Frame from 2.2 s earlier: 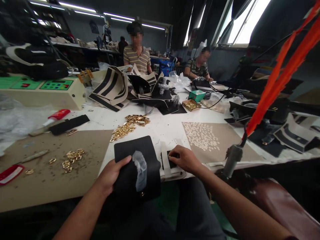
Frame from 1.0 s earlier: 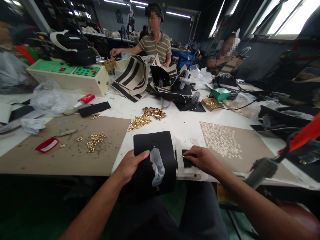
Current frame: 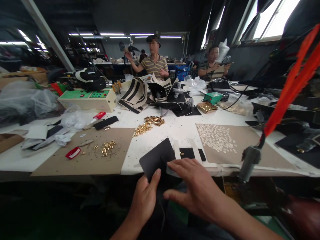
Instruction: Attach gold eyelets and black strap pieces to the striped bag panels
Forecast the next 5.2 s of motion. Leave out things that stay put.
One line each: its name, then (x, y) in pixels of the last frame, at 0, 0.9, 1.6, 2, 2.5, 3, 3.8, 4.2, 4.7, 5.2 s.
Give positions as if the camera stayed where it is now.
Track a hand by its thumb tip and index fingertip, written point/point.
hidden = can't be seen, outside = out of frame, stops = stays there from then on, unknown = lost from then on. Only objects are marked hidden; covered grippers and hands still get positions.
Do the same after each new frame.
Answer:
beige and black striped bag panel: (159, 167) (192, 193) (189, 176) (188, 175) (189, 175) (187, 171) (187, 178) (186, 169) (188, 178) (188, 177)
left hand: (160, 170)/(161, 170) (184, 177)/(184, 176) (179, 151)/(179, 153) (179, 151)/(179, 152) (181, 154)/(181, 145) (182, 155)/(182, 149) (183, 157)/(182, 151) (187, 161)/(182, 154) (184, 158)/(182, 151) (184, 158)/(181, 150)
right hand: (168, 191)/(169, 163) (193, 173)/(188, 175) (186, 151)/(188, 153) (186, 151)/(188, 153) (186, 151)/(186, 149) (205, 144)/(203, 143) (204, 145)/(207, 148) unknown

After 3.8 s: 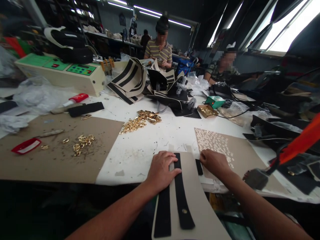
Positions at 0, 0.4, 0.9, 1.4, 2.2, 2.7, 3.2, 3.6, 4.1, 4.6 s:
beige and black striped bag panel: (181, 199) (181, 187) (182, 200) (182, 198) (182, 199) (182, 201) (180, 196) (180, 195) (179, 188) (179, 180)
grey electric screwdriver with orange strap: (256, 179) (256, 179) (256, 179) (256, 179) (251, 182) (231, 146) (201, 139) (197, 141) (192, 143) (221, 135)
left hand: (178, 170)/(178, 162) (183, 176)/(177, 165) (180, 171)/(178, 162) (180, 171)/(178, 160) (178, 169)/(178, 161) (179, 171)/(178, 162) (180, 172)/(179, 161) (180, 170)/(178, 162) (178, 165)/(179, 161) (175, 165)/(177, 159)

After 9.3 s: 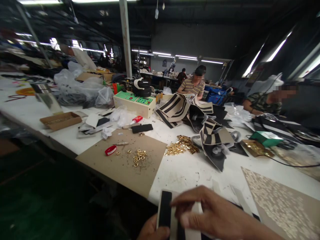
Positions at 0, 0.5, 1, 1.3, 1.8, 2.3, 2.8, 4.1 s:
beige and black striped bag panel: hidden hidden (171, 217) (189, 224) (207, 233) (207, 234) (205, 230) outside
gold eyelet: hidden hidden hidden (222, 177) (225, 188) (228, 200) (229, 204) (245, 210)
right hand: (183, 219)/(174, 205) (144, 156)/(143, 155) (154, 155)/(153, 156) (223, 179)/(220, 178) (234, 207)/(227, 206) (233, 202)/(230, 206) (233, 206)/(231, 209) outside/(243, 236)

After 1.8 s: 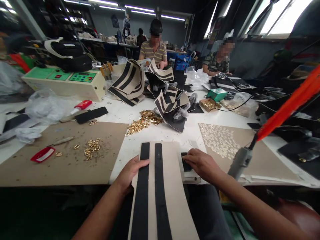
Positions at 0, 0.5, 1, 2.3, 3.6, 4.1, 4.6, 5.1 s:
beige and black striped bag panel: (161, 192) (161, 193) (159, 191) (193, 212) (191, 186) (190, 182) (192, 189) (190, 178)
gold eyelet: (179, 149) (183, 156) (184, 159) (190, 161) hidden hidden hidden hidden
left hand: (152, 162)/(154, 156) (153, 162)/(155, 157) (151, 162)/(155, 157) (186, 184)/(185, 178) (183, 156)/(184, 155) (182, 155)/(183, 154) (187, 163)/(188, 155) (186, 159)/(185, 153)
right hand: (186, 160)/(182, 161) (186, 156)/(184, 160) (186, 159)/(185, 162) (196, 183)/(189, 179) (191, 156)/(190, 157) (189, 157)/(190, 157) (189, 157)/(189, 155) (256, 167)/(250, 165)

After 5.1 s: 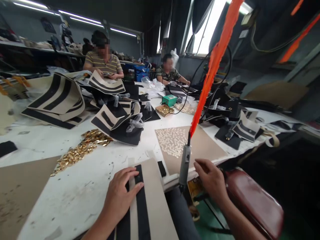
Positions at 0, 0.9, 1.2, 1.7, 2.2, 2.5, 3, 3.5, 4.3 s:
beige and black striped bag panel: (145, 203) (147, 214) (147, 224) (145, 230) (144, 229) (144, 229) (146, 232) (144, 228) (142, 224)
grey electric screwdriver with orange strap: (185, 166) (185, 166) (185, 166) (185, 166) (185, 166) (185, 166) (185, 166) (155, 152) (144, 154)
left hand: (139, 182)/(138, 174) (140, 183)/(139, 175) (141, 188)/(138, 179) (142, 190)/(138, 181) stops
right hand: (196, 165)/(194, 164) (195, 168)/(195, 170) (196, 171)/(197, 173) (165, 184)/(166, 186) (138, 181)/(141, 185) (138, 179)/(140, 183) (183, 173)/(192, 165) (142, 158)/(146, 153) (126, 167)/(132, 173)

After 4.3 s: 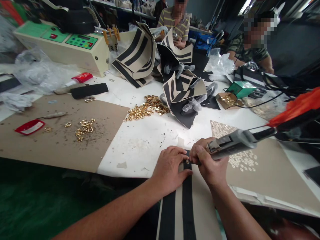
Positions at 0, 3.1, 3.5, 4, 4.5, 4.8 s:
beige and black striped bag panel: (187, 203) (179, 183) (155, 135) (146, 144) (156, 143) (156, 144)
grey electric screwdriver with orange strap: (227, 145) hidden (288, 205) stops
left hand: (191, 173)/(191, 163) outside/(197, 237) (133, 139)/(137, 133) (137, 154)/(133, 152) (144, 162)/(142, 158) (145, 162)/(142, 157)
right hand: (196, 147)/(199, 156) (117, 125)/(119, 125) (203, 151)/(205, 150) (191, 164)/(190, 164) (189, 166)/(188, 165) (189, 166)/(187, 166)

